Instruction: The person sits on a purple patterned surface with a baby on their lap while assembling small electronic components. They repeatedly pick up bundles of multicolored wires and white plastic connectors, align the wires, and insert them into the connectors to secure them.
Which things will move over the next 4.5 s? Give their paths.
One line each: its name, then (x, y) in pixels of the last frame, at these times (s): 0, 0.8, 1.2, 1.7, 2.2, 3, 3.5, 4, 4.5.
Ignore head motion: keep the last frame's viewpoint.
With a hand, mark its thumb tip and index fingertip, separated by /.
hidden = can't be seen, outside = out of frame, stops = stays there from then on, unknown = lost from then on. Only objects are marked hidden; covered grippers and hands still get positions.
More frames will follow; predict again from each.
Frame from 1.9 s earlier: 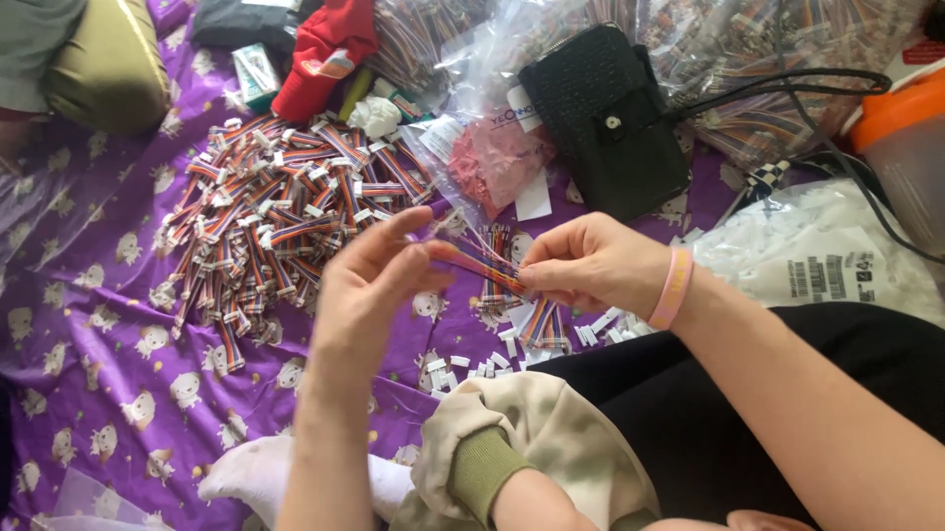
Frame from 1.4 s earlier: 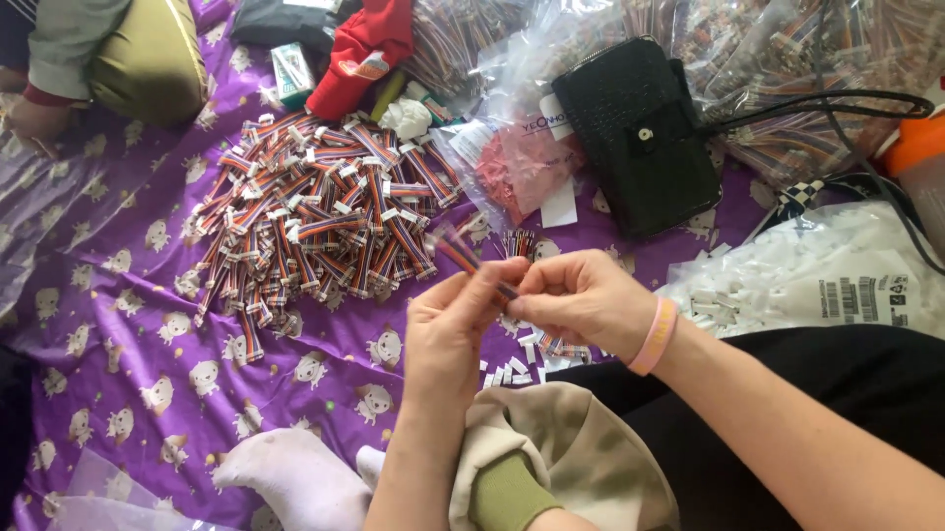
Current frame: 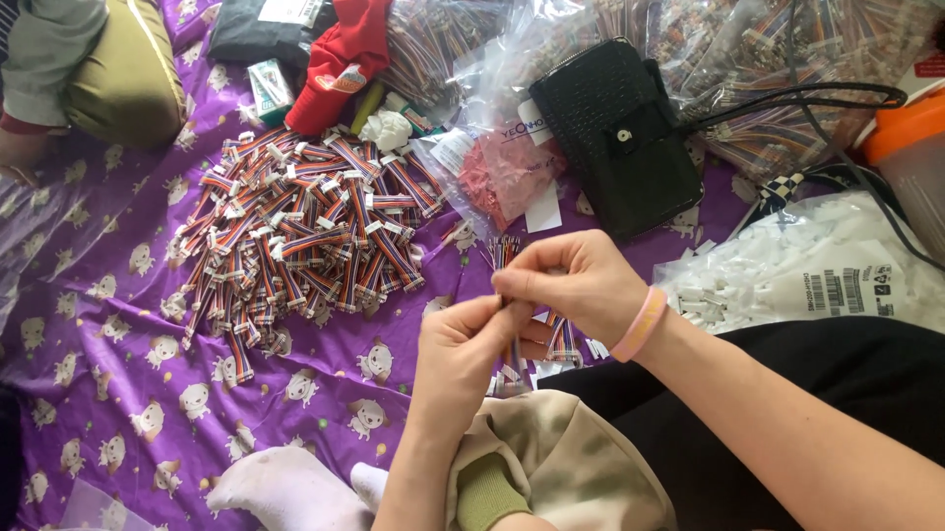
multicolored ribbon cable: (512, 336) (499, 352) (491, 357) (468, 368) (462, 375) (460, 383) (462, 383) (467, 370) (471, 347)
small white plastic connector: hidden hidden hidden (513, 320) (510, 334) (506, 339) (502, 342) (496, 341) (494, 329)
left hand: (519, 309)/(536, 316) (510, 319)/(527, 310) (504, 328)/(522, 324) (500, 351)/(516, 349) (491, 359)/(503, 358) (486, 362)/(501, 370) (482, 368)/(497, 371) (480, 362)/(495, 370) (485, 367)/(499, 363)
right hand: (506, 284)/(502, 293) (537, 287)/(516, 279) (518, 307)/(510, 310) (531, 328)/(508, 315) (534, 347)/(513, 325) (528, 342)/(513, 324) (521, 347)/(508, 331) (516, 345)/(509, 330) (514, 334)/(509, 320)

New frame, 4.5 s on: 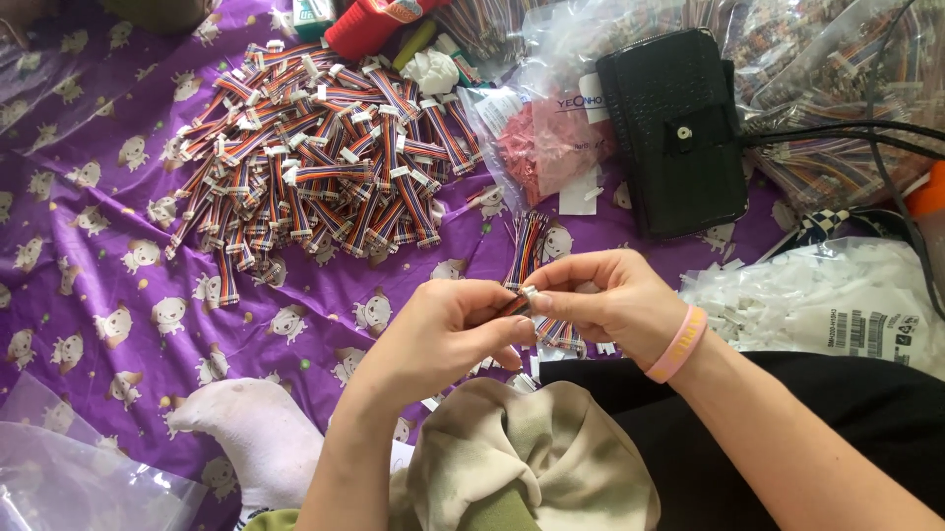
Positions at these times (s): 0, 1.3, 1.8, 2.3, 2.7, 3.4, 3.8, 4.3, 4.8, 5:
multicolored ribbon cable: (499, 313) (503, 296) (386, 193) stops
multicolored ribbon cable: hidden hidden (565, 299) (531, 243) (507, 273) (526, 335) (522, 334) (506, 324) (491, 336) (489, 339)
small white plastic connector: (529, 298) (524, 294) (397, 154) stops
left hand: (518, 334)/(529, 333) (513, 306)/(515, 336) (550, 322)/(533, 311) (521, 263)/(517, 256) (520, 264)/(534, 250) (549, 304)/(565, 305) (547, 300)/(562, 306) (530, 279)/(543, 284) (516, 308)/(532, 315) (519, 314)/(536, 318)
right hand: (541, 306)/(536, 291) (529, 301)/(524, 282) (635, 175)/(610, 191) (535, 300)/(524, 304) (524, 328)/(519, 337) (546, 266)/(528, 275) (545, 269)/(529, 269) (568, 241)/(537, 234) (549, 277)/(533, 263) (538, 283)/(515, 268)

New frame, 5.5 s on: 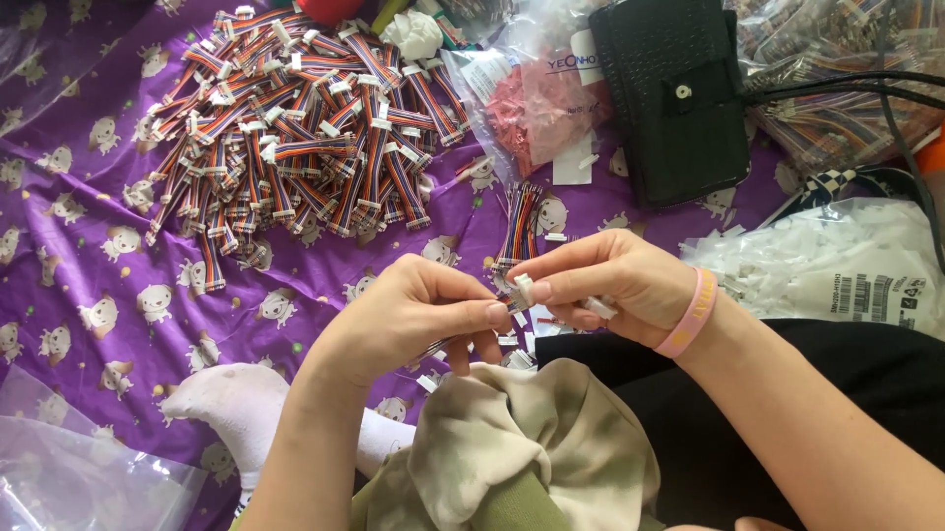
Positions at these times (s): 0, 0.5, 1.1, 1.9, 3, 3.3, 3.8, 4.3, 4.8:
multicolored ribbon cable: (470, 324) (463, 326) (454, 330) (461, 326) (471, 315) (470, 316) (481, 303) (497, 289) (498, 285)
small white plastic connector: (523, 288) (517, 293) (511, 299) (510, 303) (508, 289) (511, 293) (514, 287) stops
left hand: (498, 317)/(509, 324) (493, 313)/(500, 325) (485, 316)/(496, 326) (491, 320)/(496, 328) (479, 277)/(494, 294) (477, 283)/(490, 296) (482, 294)/(488, 283) (499, 286)/(494, 275) (493, 295)/(488, 284)
right hand: (540, 300)/(518, 266) (532, 301)/(514, 273) (525, 307)/(511, 280) (521, 310)/(513, 290) (517, 297)/(506, 276) (522, 297)/(509, 278) (522, 292)/(514, 272) stops

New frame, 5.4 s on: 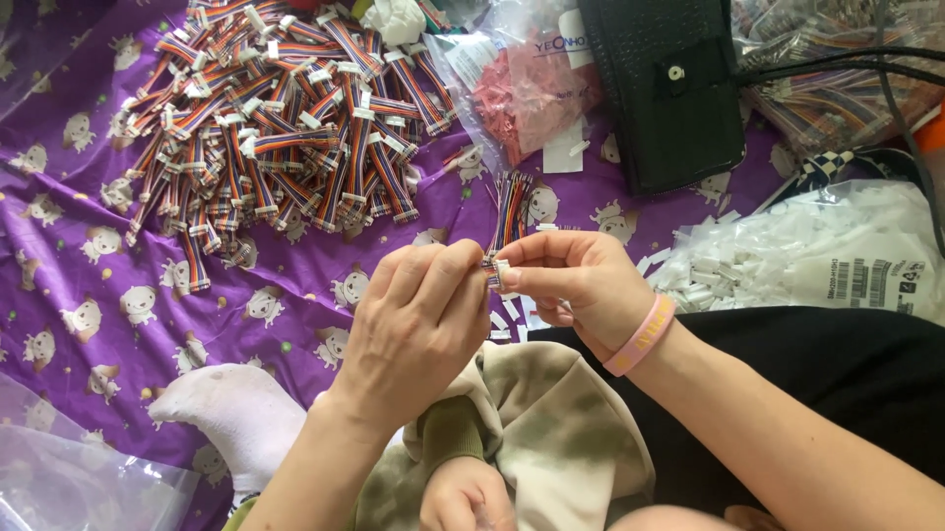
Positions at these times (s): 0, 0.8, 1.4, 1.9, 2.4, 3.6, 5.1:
multicolored ribbon cable: (486, 276) (485, 269) (469, 283) (474, 293) (470, 286) (467, 289) (317, 178)
small white plastic connector: (502, 274) (503, 267) (497, 273) (492, 285) (495, 283) (490, 286) (332, 137)
left hand: (479, 286)/(485, 261) (480, 277)/(480, 257) (483, 295)/(483, 301) (471, 297)/(473, 316) (470, 296)/(474, 304) (475, 299)/(468, 319) (418, 217)/(427, 200)
right hand: (510, 277)/(504, 265) (508, 273)/(503, 256) (511, 280)/(500, 262) (504, 295)/(491, 275) (507, 289)/(496, 271) (502, 291)/(492, 270) (606, 146)/(573, 167)

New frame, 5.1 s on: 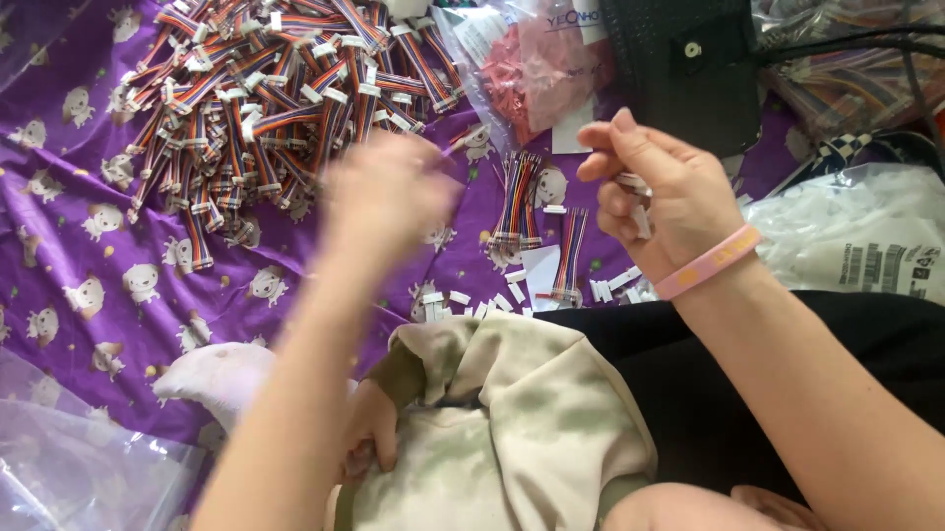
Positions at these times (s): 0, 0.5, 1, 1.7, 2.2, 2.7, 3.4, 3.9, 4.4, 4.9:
multicolored ribbon cable: (570, 254) (566, 251) (487, 200) (498, 287) (489, 284) (464, 298) (466, 322) (438, 311) stops
small white plastic connector: hidden hidden hidden hidden hidden (527, 231) (504, 271) (507, 269) (501, 268) (496, 278)
left hand: (426, 191)/(435, 175) (570, 222)/(557, 229) (512, 218)/(527, 204) (525, 250)/(556, 247) (527, 246)/(542, 251) (494, 276)/(510, 278) (503, 304)/(516, 310) (482, 293)/(491, 305) (479, 290)/(483, 309) (476, 297)/(479, 318)
right hand: (625, 116)/(589, 138) (587, 164)/(581, 193) (513, 267)/(506, 277) (545, 199)/(538, 236) (536, 207)/(531, 214) (538, 233)/(511, 220) (521, 278)/(495, 262) (528, 273)/(494, 252) (525, 274)/(497, 249) (519, 284)/(497, 259)

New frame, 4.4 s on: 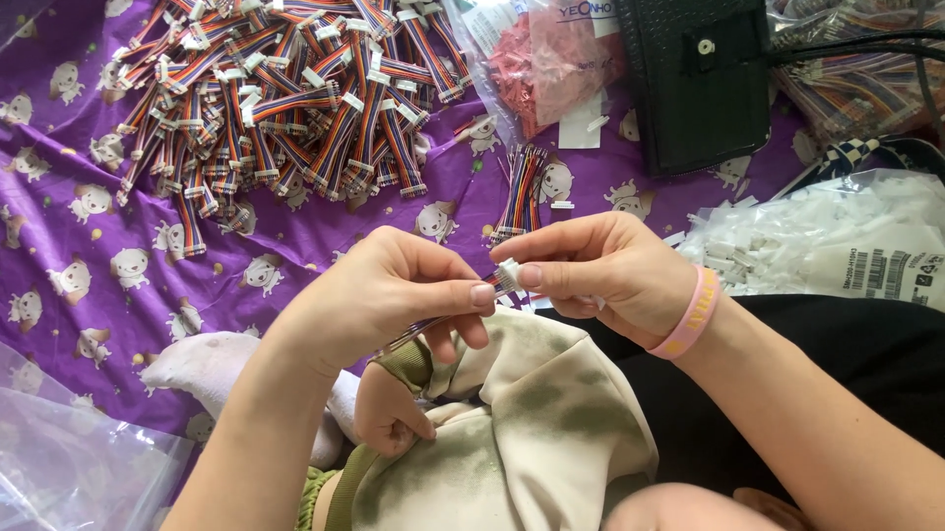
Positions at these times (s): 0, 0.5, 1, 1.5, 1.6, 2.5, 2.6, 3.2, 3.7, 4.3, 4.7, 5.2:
multicolored ribbon cable: (440, 314) (445, 314) (464, 292) (461, 297) (459, 295) (466, 278) (469, 263) (407, 133) (408, 150) stops
multicolored ribbon cable: hidden hidden hidden hidden hidden hidden hidden hidden (500, 205) (500, 165) (475, 200) (508, 289)
small white plastic connector: (508, 274) (503, 285) (505, 272) (508, 274) (503, 273) (509, 271) (507, 263) (432, 114) (439, 135) stops
left hand: (485, 296)/(488, 315) (482, 303)/(484, 324) (488, 289)/(496, 307) (483, 290)/(500, 310) (477, 296)/(494, 315) (489, 278)/(481, 284) (488, 270)/(468, 270) (431, 169)/(406, 134) (504, 211)/(489, 224) (528, 208)/(542, 195) (477, 175)/(500, 163) (536, 262)/(557, 264)
right hand: (531, 280)/(502, 255) (524, 290)/(502, 265) (515, 280)/(502, 258) (520, 276)/(506, 254) (520, 280)/(505, 256) (516, 274)/(505, 252) (520, 271)/(509, 247) (576, 184)/(561, 165) (538, 233)/(534, 237) (533, 228)/(515, 226) (514, 259)/(514, 282) (547, 208)/(525, 221)

